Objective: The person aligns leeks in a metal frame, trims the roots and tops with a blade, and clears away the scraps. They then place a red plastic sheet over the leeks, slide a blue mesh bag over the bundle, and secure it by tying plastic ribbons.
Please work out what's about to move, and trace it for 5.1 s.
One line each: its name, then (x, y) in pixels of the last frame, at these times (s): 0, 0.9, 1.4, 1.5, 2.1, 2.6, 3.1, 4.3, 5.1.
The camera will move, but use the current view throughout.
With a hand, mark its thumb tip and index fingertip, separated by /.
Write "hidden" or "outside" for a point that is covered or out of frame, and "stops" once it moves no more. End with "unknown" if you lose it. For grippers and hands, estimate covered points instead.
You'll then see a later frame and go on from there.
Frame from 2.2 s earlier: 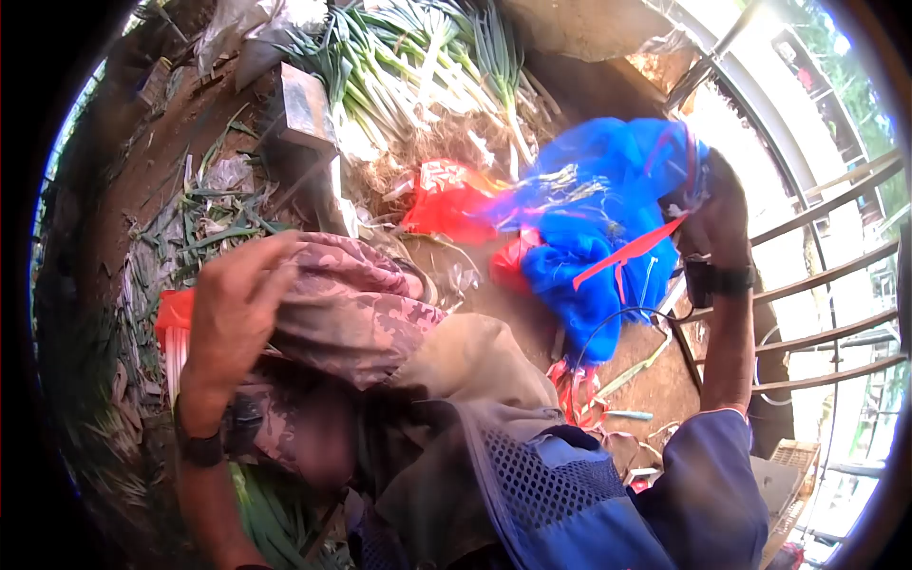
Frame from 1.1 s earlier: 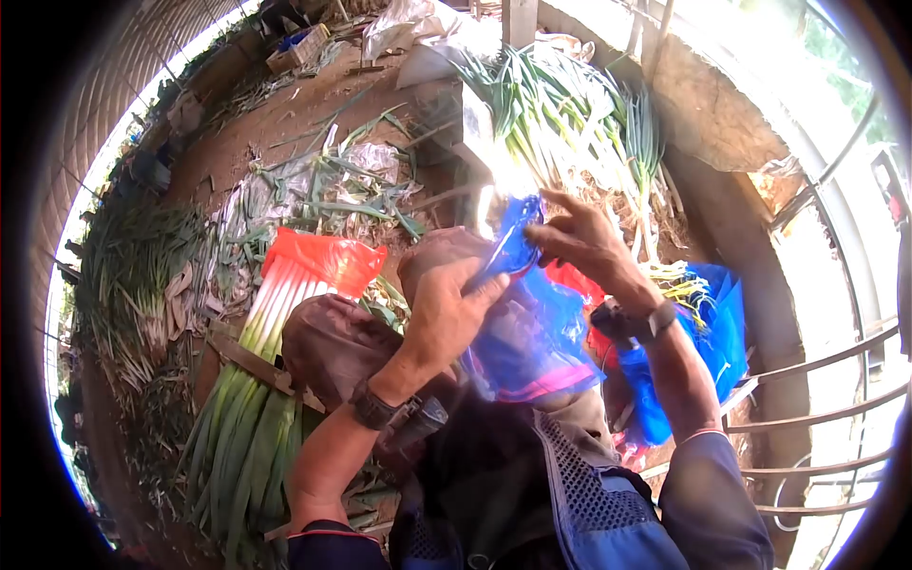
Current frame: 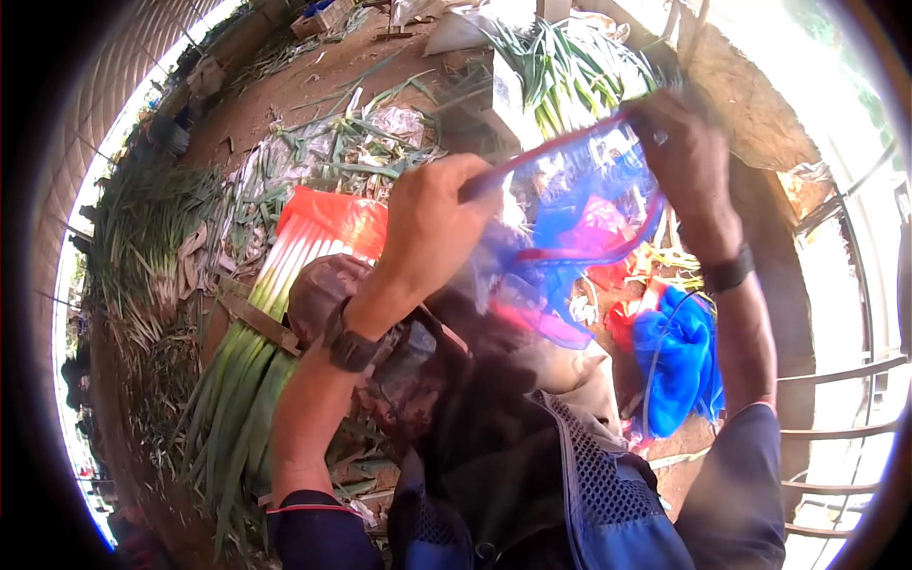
blue mesh bag with red drawstring: (573, 228) (506, 127) (483, 167) (482, 174) (508, 183) (501, 192) (462, 183) (430, 207) (356, 181)
left hand: (493, 188)/(495, 180) (326, 76)/(326, 71) (299, 149)/(303, 134) (295, 155)/(300, 139) (374, 217)/(378, 148) (384, 240)/(406, 186) (328, 147)/(337, 146) (335, 143)/(341, 145) (293, 202)/(298, 214)
right hand: (638, 111)/(627, 108) (666, 75)/(645, 71) (644, 138)/(634, 147) (645, 158)/(640, 174) (633, 89)/(604, 89) (627, 130)/(600, 107) (583, 144)/(568, 143) (459, 152)/(463, 154) (391, 229)/(394, 230)

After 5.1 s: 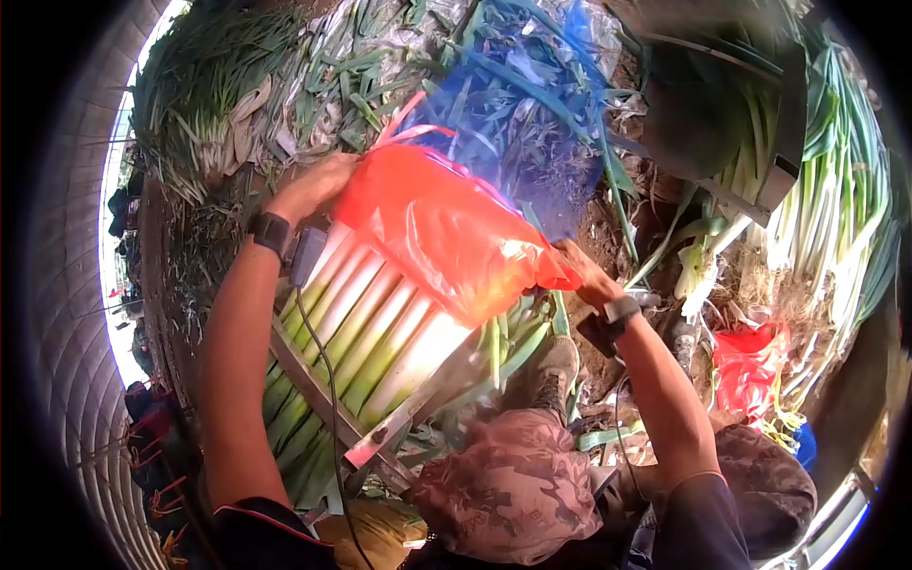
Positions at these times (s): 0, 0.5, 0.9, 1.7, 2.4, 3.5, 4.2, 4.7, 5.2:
blue mesh bag with red drawstring: (506, 135) (475, 189) (447, 247) (421, 269) (416, 283) (422, 232) stops
blue mesh bag with yellow drawstring: hidden hidden hidden hidden hidden (775, 507) (775, 507) (774, 504) (768, 541)
left hand: (372, 154)/(380, 167) (306, 230)/(307, 231) (263, 262)/(274, 258) (278, 248)/(275, 251) (293, 247)/(294, 251) unknown
right hand: (543, 264)/(544, 249) (472, 390)/(471, 373) (484, 443)/(451, 415) (491, 399)/(488, 397) (478, 365)/(486, 369) unknown

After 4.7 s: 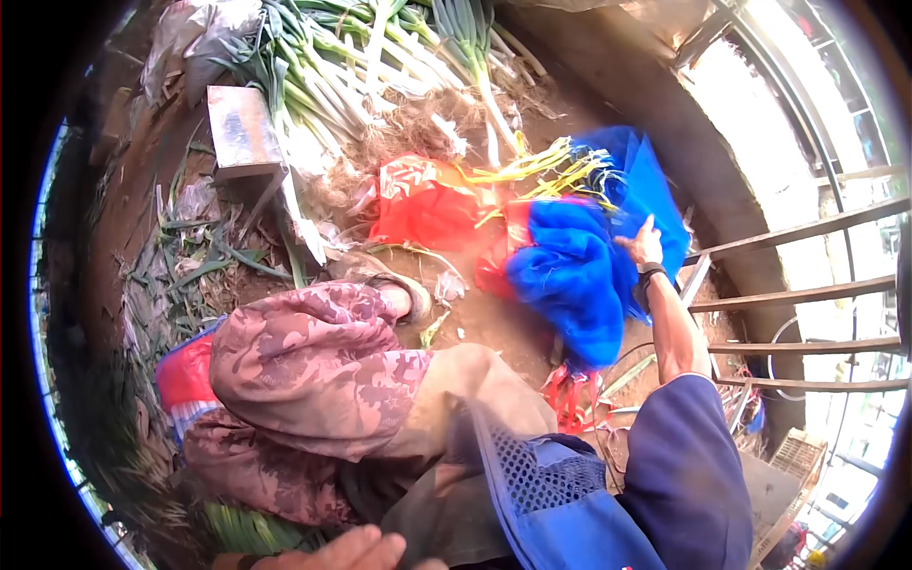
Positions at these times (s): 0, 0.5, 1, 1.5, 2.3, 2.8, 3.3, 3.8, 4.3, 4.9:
blue mesh bag with yellow drawstring: (637, 199) (640, 220) (722, 212) (537, 52) (244, 437) (306, 428) (257, 466) (245, 499) (261, 516) (140, 410)
left hand: outside (332, 448)/(333, 436) (381, 385)/(381, 357) (333, 244)/(227, 182) (291, 546)/(288, 537) (264, 438)/(265, 414) (222, 433)/(220, 422) (164, 450)/(165, 446) (209, 471)/(204, 457) (53, 332)/(56, 316)
right hand: (626, 232)/(647, 219) (673, 237)/(666, 246) unknown

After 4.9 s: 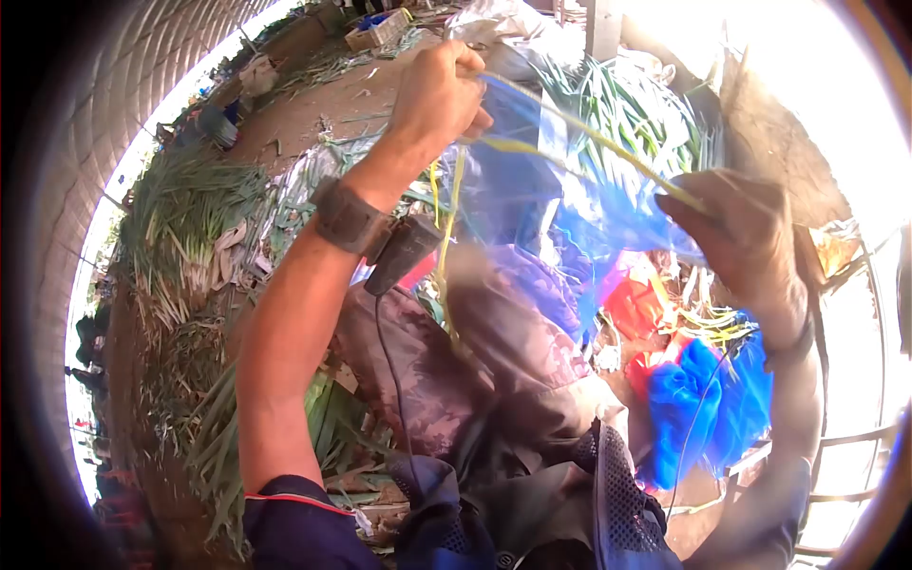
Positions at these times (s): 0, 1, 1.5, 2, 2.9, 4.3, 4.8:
blue mesh bag with yellow drawstring: (556, 207) (453, 199) (421, 218) (428, 188) (377, 202) (363, 261) (363, 261)
left hand: (484, 82)/(485, 82) (340, 178)/(338, 165) (300, 185)/(307, 180) (344, 144)/(352, 143) (325, 239)/(325, 240) (256, 480)/(253, 493) (298, 492)/(296, 504)
right hand: (672, 194)/(686, 184) (567, 149)/(538, 160) (483, 201)/(492, 194) (447, 108)/(458, 118) (418, 252)/(421, 260) (443, 276)/(429, 273) (506, 271)/(494, 265)

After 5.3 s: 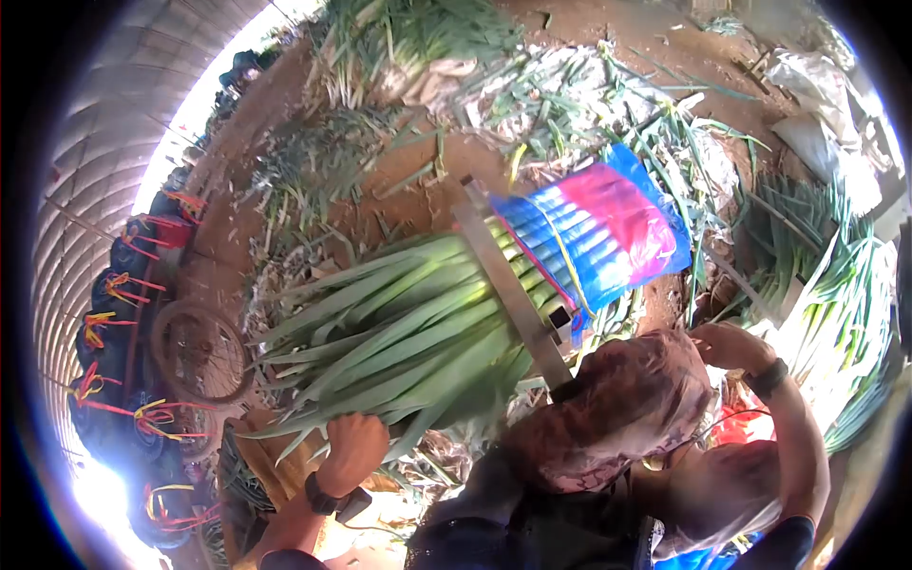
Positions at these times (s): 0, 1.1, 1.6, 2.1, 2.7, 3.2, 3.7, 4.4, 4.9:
long metal blade: hidden hidden hidden hidden hidden hidden hidden (230, 532) (286, 416)
left hand: (381, 426)/(374, 430) (388, 421)/(378, 418) (387, 423)/(375, 418) (390, 413)/(385, 404) (412, 430)/(415, 431) (277, 511)/(278, 516) (244, 518)/(252, 525) (256, 567)/(267, 568) outside
right hand: (690, 354)/(687, 335) (615, 440)/(606, 428) (604, 507)/(607, 473) (578, 510)/(586, 485) (432, 398)/(385, 346) (417, 400)/(369, 347) (263, 446)/(269, 425) (276, 566)/(292, 562) (281, 508)/(275, 502)

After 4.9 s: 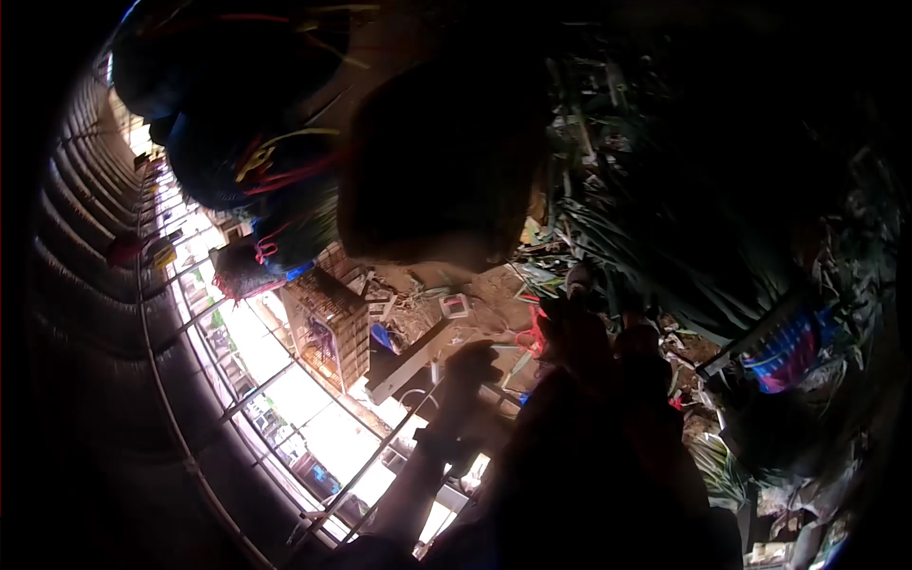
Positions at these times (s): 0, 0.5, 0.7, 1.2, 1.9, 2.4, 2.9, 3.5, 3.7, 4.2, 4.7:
long metal blade: (652, 284) (802, 305) (779, 281) (781, 266) (788, 288) (787, 218) (773, 238) (701, 257) stops
left hand: (486, 356)/(489, 342) (629, 279)/(635, 255) (711, 211)/(711, 190) (735, 246)/(745, 186) (701, 183)/(713, 169) (725, 182)/(725, 164) (757, 140)/(740, 147) (701, 174)/(695, 174) (697, 174)/(690, 174) (692, 184)/(681, 186) (679, 193)/(669, 197)
right hand: (558, 320)/(552, 306) (734, 332)/(737, 317) (721, 301)/(715, 287) (726, 273)/(719, 263) (727, 297)/(722, 292) (753, 228)/(746, 214) (724, 255)/(728, 251) (692, 316)/(694, 313) (684, 315)/(684, 315) (680, 308)/(681, 310) (685, 307)/(690, 306)

